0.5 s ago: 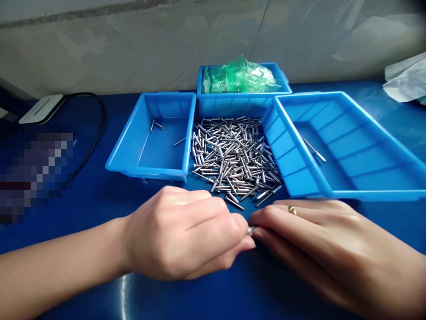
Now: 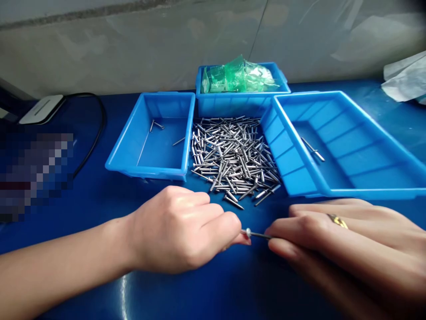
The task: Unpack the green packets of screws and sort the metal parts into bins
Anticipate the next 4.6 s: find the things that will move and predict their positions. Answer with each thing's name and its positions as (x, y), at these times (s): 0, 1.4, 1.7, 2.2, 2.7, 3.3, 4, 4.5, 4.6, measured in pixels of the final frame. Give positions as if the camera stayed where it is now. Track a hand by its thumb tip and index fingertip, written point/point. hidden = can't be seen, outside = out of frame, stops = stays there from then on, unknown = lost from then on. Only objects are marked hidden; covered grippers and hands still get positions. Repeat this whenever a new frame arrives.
silver metal rivet pin: (253, 234) (244, 216) (249, 215) (253, 222) (247, 223) (241, 224) (247, 220) (247, 226) (252, 238)
left hand: (247, 222)/(211, 240) (222, 203)/(218, 232) (231, 203)/(214, 235) (253, 228)/(244, 220) (242, 227)/(246, 242) (236, 214)/(217, 231) (242, 212)/(210, 241) (243, 222)/(224, 238) (249, 235)/(245, 234)
right hand: (275, 236)/(301, 275) (262, 207)/(266, 244) (272, 217)/(273, 249) (269, 224)/(284, 265) (257, 220)/(266, 258) (271, 215)/(282, 258) (254, 223)/(267, 244) (252, 224)/(276, 263) (259, 214)/(281, 266)

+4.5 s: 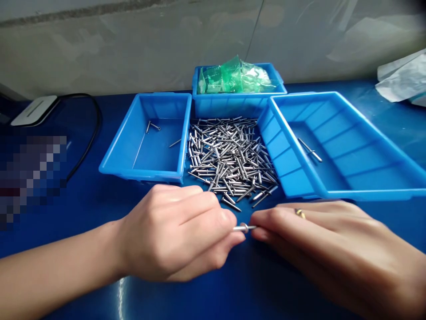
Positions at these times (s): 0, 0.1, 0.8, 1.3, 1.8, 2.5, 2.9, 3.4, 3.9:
silver metal rivet pin: (244, 228) (250, 241) (242, 222) (248, 208) (251, 208) (245, 214) (229, 243) (241, 218) (251, 225)
left hand: (240, 225)/(222, 240) (246, 237)/(243, 236) (238, 214)/(217, 228) (227, 198)/(224, 218) (240, 210)/(227, 215) (246, 218)/(245, 216) (223, 214)/(230, 236) (248, 214)/(217, 231) (243, 227)/(242, 233)
right hand: (249, 226)/(274, 265) (256, 216)/(279, 269) (264, 229)/(280, 267) (244, 232)/(250, 226) (275, 211)/(272, 240) (244, 220)/(248, 238) (259, 228)/(249, 241) (268, 208)/(269, 247) (269, 212)/(259, 245)

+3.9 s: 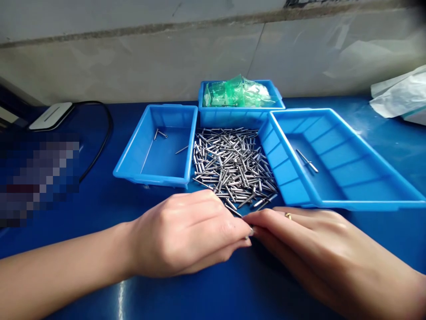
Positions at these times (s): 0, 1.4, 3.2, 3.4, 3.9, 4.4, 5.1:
silver metal rivet pin: (252, 231) (252, 239) (309, 156) (309, 156) hidden hidden hidden
silver metal rivet pin: (234, 212) (234, 212) (234, 212) (234, 212) (232, 215) (246, 239) (244, 239)
left hand: (245, 232)/(244, 238) (233, 228)/(236, 246) (222, 204)/(205, 229) (219, 203)/(207, 219) (218, 204)/(210, 223) (236, 238)/(217, 248) (228, 226)/(220, 246)
right hand: (270, 219)/(259, 251) (253, 223)/(259, 259) unknown

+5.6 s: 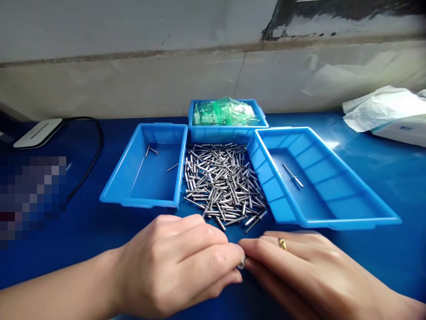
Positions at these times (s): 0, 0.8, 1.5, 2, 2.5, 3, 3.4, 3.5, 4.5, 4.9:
silver metal rivet pin: (241, 264) (238, 247) (236, 255) (243, 269) (241, 249) (235, 246) (241, 254) (239, 251) (234, 248) (238, 268)
left hand: (235, 258)/(237, 262) (223, 237)/(220, 259) (234, 243)/(215, 255) (234, 247)/(230, 262) (229, 241)/(227, 253) (227, 235)/(218, 253) (233, 248)/(238, 251) (230, 243)/(233, 251) (221, 233)/(222, 253) (233, 247)/(233, 262)
right hand: (250, 244)/(247, 279) (257, 252)/(250, 275) (249, 248)/(258, 284) unknown

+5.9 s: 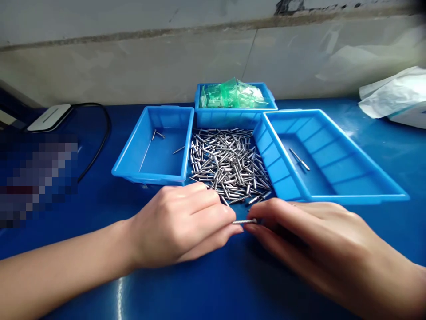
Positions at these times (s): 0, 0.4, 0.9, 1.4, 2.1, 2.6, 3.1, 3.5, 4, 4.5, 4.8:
silver metal rivet pin: (245, 221) (240, 230) (241, 236) (243, 221) (238, 220) (235, 220) (238, 226) (239, 218) (238, 219) (240, 227) (239, 217)
left hand: (242, 217)/(226, 228) (237, 213)/(215, 235) (237, 218)/(219, 237) (236, 212)/(223, 231) (237, 221)/(228, 234) (223, 209)/(215, 228) (220, 207)/(215, 228) (221, 207)/(221, 220) (225, 207)/(218, 227) (226, 211)/(236, 228) (227, 209)/(234, 223)
right hand: (252, 214)/(255, 243) (249, 236)/(262, 266) (255, 231)/(266, 269) (262, 221)/(257, 253) (245, 220)/(250, 246) (245, 217)/(239, 241) (247, 230)/(245, 251) (247, 215)/(246, 233) (247, 215)/(249, 248) (245, 217)/(245, 238) (247, 213)/(249, 243)

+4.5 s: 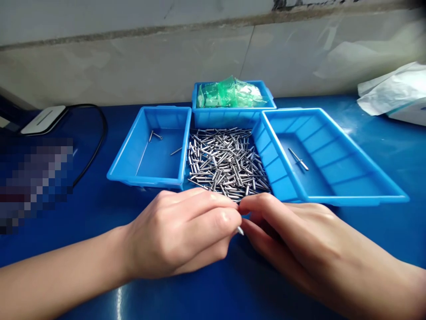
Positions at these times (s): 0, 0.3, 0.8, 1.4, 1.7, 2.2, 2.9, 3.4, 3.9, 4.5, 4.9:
silver metal rivet pin: (240, 229) (238, 220) (235, 222) (232, 224) (237, 223) (239, 226) (235, 228) (237, 234) (238, 228) (245, 234) (196, 152)
left hand: (225, 213)/(235, 230) (226, 211)/(233, 225) (243, 229)/(242, 240) (226, 210)/(227, 230) (224, 211)/(228, 234) (239, 221)/(233, 237) (221, 225)/(220, 254) (240, 226)/(230, 232) (214, 215)/(212, 246) (232, 222)/(245, 228) (189, 146)/(187, 155)
right hand: (244, 219)/(244, 240) (246, 216)/(249, 245) (246, 211)/(247, 248) (260, 226)/(262, 261) (253, 221)/(252, 246) (254, 219)/(239, 244) (259, 224)/(243, 256) (261, 220)/(254, 260) (254, 215)/(246, 253) (248, 212)/(244, 249) (241, 223)/(225, 226)

